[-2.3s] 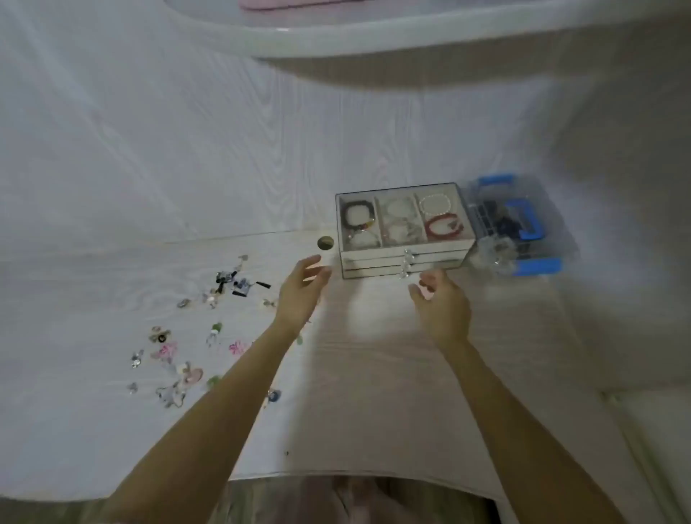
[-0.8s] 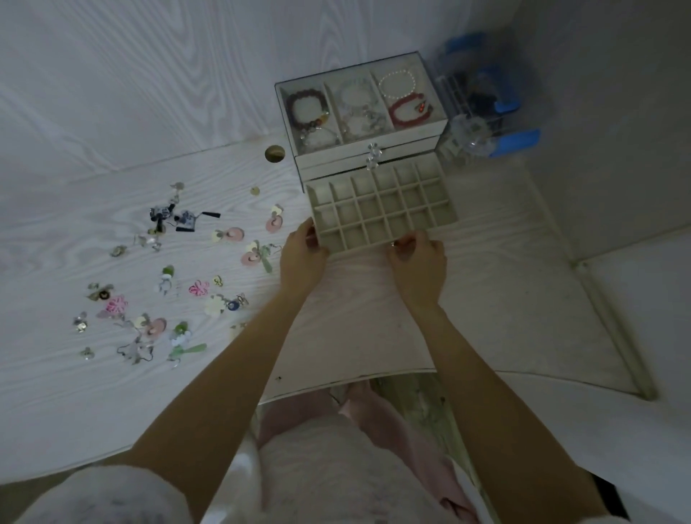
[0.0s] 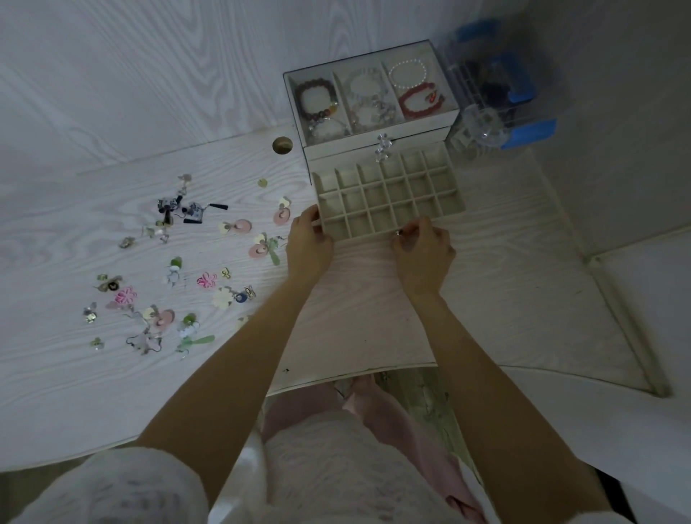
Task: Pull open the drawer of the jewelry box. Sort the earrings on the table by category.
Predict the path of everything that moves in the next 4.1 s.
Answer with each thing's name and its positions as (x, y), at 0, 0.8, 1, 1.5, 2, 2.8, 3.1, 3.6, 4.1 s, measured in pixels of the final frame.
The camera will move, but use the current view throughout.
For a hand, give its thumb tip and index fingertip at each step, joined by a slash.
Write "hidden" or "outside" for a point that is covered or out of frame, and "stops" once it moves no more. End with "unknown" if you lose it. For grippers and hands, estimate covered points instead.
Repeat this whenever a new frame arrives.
pink ring earring with cream flower: (282, 213) (282, 213) (277, 217) hidden hidden (362, 280) (352, 279) hidden hidden
pink ring earring with cream flower: (258, 248) (258, 248) hidden hidden hidden (348, 281) hidden hidden hidden
left hand: (322, 240)/(329, 216) (227, 298)/(223, 281) (253, 257)/(245, 239) (241, 255)/(242, 253) (264, 272)/(259, 275) (342, 292)/(338, 271) (308, 298)/(308, 279) (146, 317)/(123, 307) (154, 313)/(153, 309)
right hand: (398, 234)/(406, 231) (299, 244)/(282, 237) (297, 218)/(269, 207) (300, 243)/(285, 237) (307, 274)/(302, 261) (361, 293)/(352, 274) (342, 281)/(333, 261) (236, 235)/(220, 225) (232, 251)/(222, 240)

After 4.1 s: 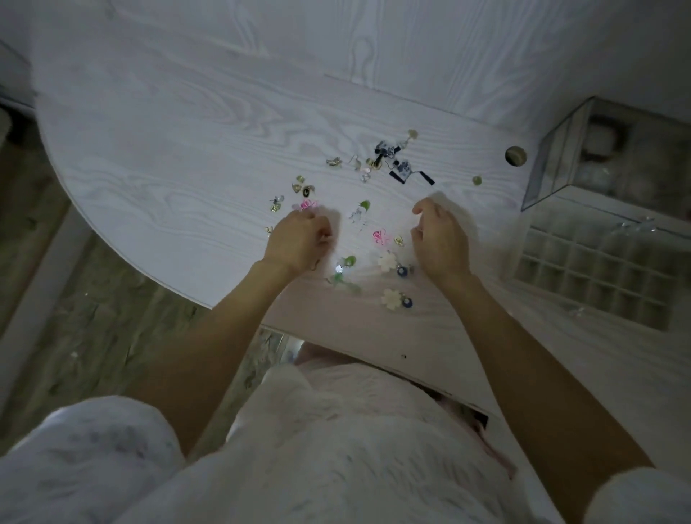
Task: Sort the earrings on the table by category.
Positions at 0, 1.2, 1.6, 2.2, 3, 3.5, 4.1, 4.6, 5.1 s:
pink ring earring with cream flower: hidden (456, 283) (463, 287) (465, 296) stops
cream flower earring with blue bead: (392, 264) (392, 264) (392, 264) (398, 272) (452, 332) (459, 333) (467, 336) stops
cream flower earring with blue bead: (396, 299) (396, 299) (396, 299) (426, 320) (466, 348) (465, 347) (453, 348) stops
green drop earring: (453, 249) (453, 249) (453, 249) (453, 249) (453, 249) (453, 249) (453, 252) (446, 264) (416, 319)
green drop earring: (343, 282) (343, 282) (343, 282) (343, 282) (343, 282) (343, 282) (343, 285) (363, 301) (393, 313)
left hand: (328, 237)/(326, 232) (450, 295)/(456, 281) (463, 289)/(467, 277) (393, 273)/(391, 259) (454, 344)/(441, 322) (446, 343)/(451, 319) (366, 300)/(339, 278) (370, 311)/(368, 294) (393, 333)/(393, 298)
right hand: (420, 227)/(417, 212) (476, 301)/(474, 280) (483, 297)/(484, 276) (394, 314)/(398, 290) (481, 350)/(479, 329) (467, 353)/(466, 326) (457, 259)/(457, 235) (446, 271)/(440, 259) (415, 330)/(412, 302)

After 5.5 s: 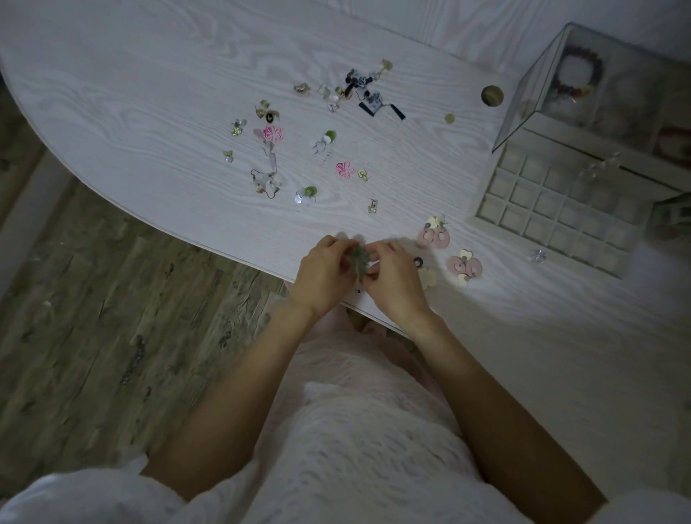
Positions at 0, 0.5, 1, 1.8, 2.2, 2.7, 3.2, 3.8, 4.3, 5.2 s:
green and white flower earring: (307, 194) (307, 194) (308, 196) (424, 178) (433, 183) hidden hidden hidden hidden hidden
green and white flower earring: (325, 142) (325, 142) (370, 159) (441, 187) (440, 187) (435, 186) hidden hidden hidden hidden
blue patterned earring with black tassels: (375, 104) (375, 104) (375, 104) hidden hidden hidden (373, 102) (400, 118) (430, 138) (414, 144)
blue patterned earring with black tassels: (356, 81) (356, 81) (356, 81) hidden hidden hidden (357, 81) (355, 70) (385, 113) (403, 139)
left hand: (351, 265)/(356, 241) (301, 211)/(296, 189) (306, 199)/(306, 193) (416, 180)/(422, 171) (427, 188)/(435, 173) (368, 175)/(379, 158) (354, 80)/(345, 57) (360, 62)/(356, 58) (389, 96)/(393, 98) (401, 143)/(404, 127)
right hand: (366, 273)/(363, 252) (357, 186)/(344, 175) (317, 147)/(314, 141) (445, 189)/(442, 166) (440, 197)/(443, 173) (433, 193)/(434, 173) (376, 97)/(384, 80) (391, 115)/(392, 111) (441, 120)/(429, 113) (417, 139)/(424, 130)

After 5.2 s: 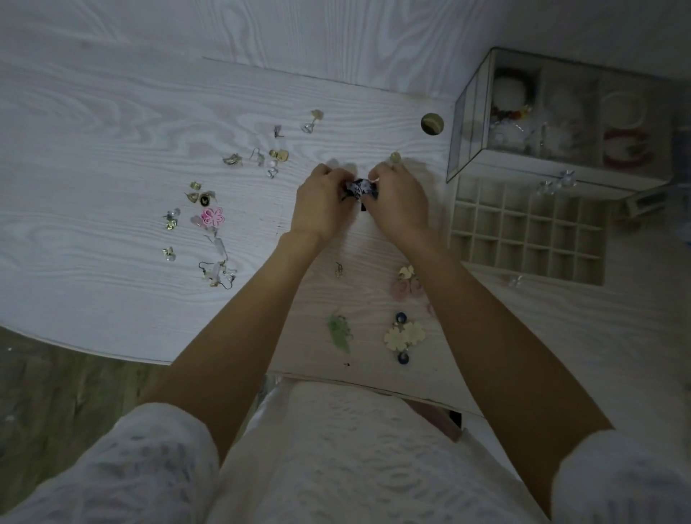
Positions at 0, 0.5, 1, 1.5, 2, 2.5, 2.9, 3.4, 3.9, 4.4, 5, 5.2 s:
blue patterned earring with black tassels: (366, 190) (374, 197) (374, 195) (380, 195) stops
blue patterned earring with black tassels: (354, 188) (365, 194) stops
small gold square earring: (321, 241) (321, 241) (321, 241) (321, 241) (321, 241) (321, 241) (320, 258) (366, 258) (370, 260) hidden hidden hidden
small gold square earring: (339, 268) (339, 268) (339, 268) (342, 266) (345, 263) (337, 249) (352, 255) (372, 256) (375, 260) hidden hidden hidden
bright pink flower earring: (212, 217) (212, 217) (212, 217) (212, 217) (212, 217) (212, 217) (212, 217) (212, 217) (212, 217) (212, 217) (209, 215) (232, 218)
left hand: (353, 195)/(352, 177) (366, 201)/(367, 182) (315, 208)/(321, 193) (307, 253)/(312, 227) (304, 265)/(304, 246) (290, 261)/(287, 223) (321, 259)/(315, 255) (359, 259)/(360, 254) (365, 265)/(363, 258) (239, 255)/(242, 247) (214, 215)/(203, 210) (237, 213)/(230, 215)
right hand: (369, 188)/(373, 176) (385, 205)/(380, 189) (379, 191)/(366, 176) (335, 269)/(334, 248) (358, 270)/(352, 255) (343, 258)/(333, 240) (353, 258)/(346, 248) (392, 272)/(377, 244) (390, 265)/(376, 252) (311, 249)/(301, 232) (304, 241)/(300, 229) (315, 238)/(311, 234)

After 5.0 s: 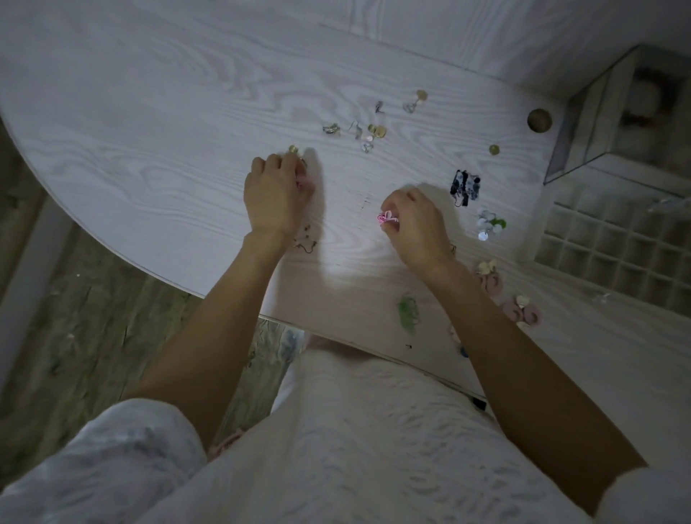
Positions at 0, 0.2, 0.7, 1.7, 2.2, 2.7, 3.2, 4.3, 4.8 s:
bright pink flower earring: (388, 218) (393, 222) (426, 212) (414, 230) (419, 234) stops
bright pink flower earring: (302, 179) (328, 185) (404, 227) (409, 232) stops
white bar hook earring: (307, 240) (307, 240) (307, 240) hidden hidden (318, 246) (315, 236) (347, 245) (372, 269)
white bar hook earring: (300, 241) (300, 241) (300, 241) (300, 241) (300, 241) (300, 241) (324, 266) (319, 266) (362, 274)
left hand: (306, 180)/(297, 174) (334, 180)/(325, 182) (417, 233)/(407, 211) (353, 230)/(351, 215) (312, 211)/(297, 207) (304, 235)/(296, 232) (299, 256)/(297, 246) (315, 272)/(310, 263) (359, 272)/(358, 258)
right hand: (387, 220)/(385, 207) (400, 219)/(396, 214) (443, 216)/(428, 195) (416, 227)/(404, 214) (323, 255)/(317, 249) (337, 255)/(334, 242) (350, 251)/(341, 237) (360, 252)/(349, 230) (372, 284)/(363, 260)

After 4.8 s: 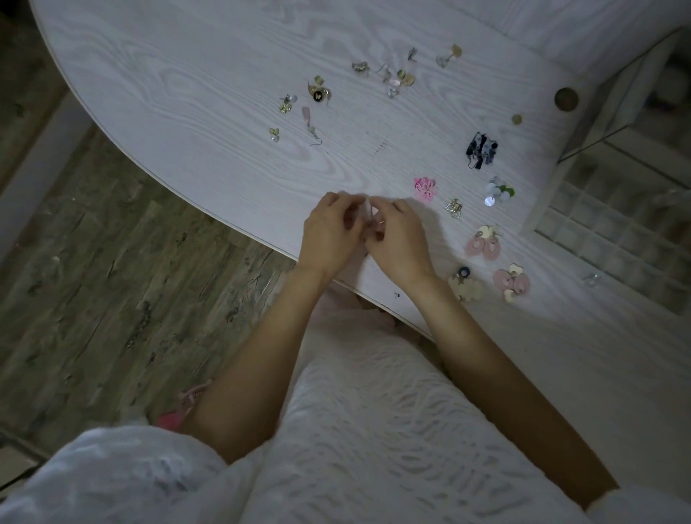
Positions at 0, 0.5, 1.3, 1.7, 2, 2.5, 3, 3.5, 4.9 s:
white bar hook earring: (375, 214) (381, 221) (383, 229) stops
white bar hook earring: (365, 213) (368, 231) (374, 233) stops
pale pink teardrop hook earring: (308, 119) (308, 119) (308, 119) hidden hidden hidden (382, 163) (400, 154) hidden
pale pink teardrop hook earring: (384, 73) (384, 73) (384, 73) (387, 74) (389, 75) (431, 119) (404, 166) (409, 153) hidden
black and gold earring: (318, 95) (318, 95) (318, 95) (318, 95) (318, 95) (318, 95) (318, 95) (318, 95) (337, 99)
left hand: (362, 211)/(364, 199) (361, 250)/(365, 209) (335, 201)/(341, 179) (312, 129)/(305, 105) (309, 141)/(310, 142) (335, 169)/(345, 159) (383, 168)/(384, 145) (405, 155)/(402, 148) (305, 114)/(313, 103)
right hand: (372, 227)/(368, 202) (378, 239)/(382, 207) (379, 205)/(377, 179) (392, 89)/(386, 73) (394, 68)/(395, 72) (412, 119)/(418, 118) (413, 164)/(412, 144) (410, 152)/(410, 143) (351, 110)/(346, 98)

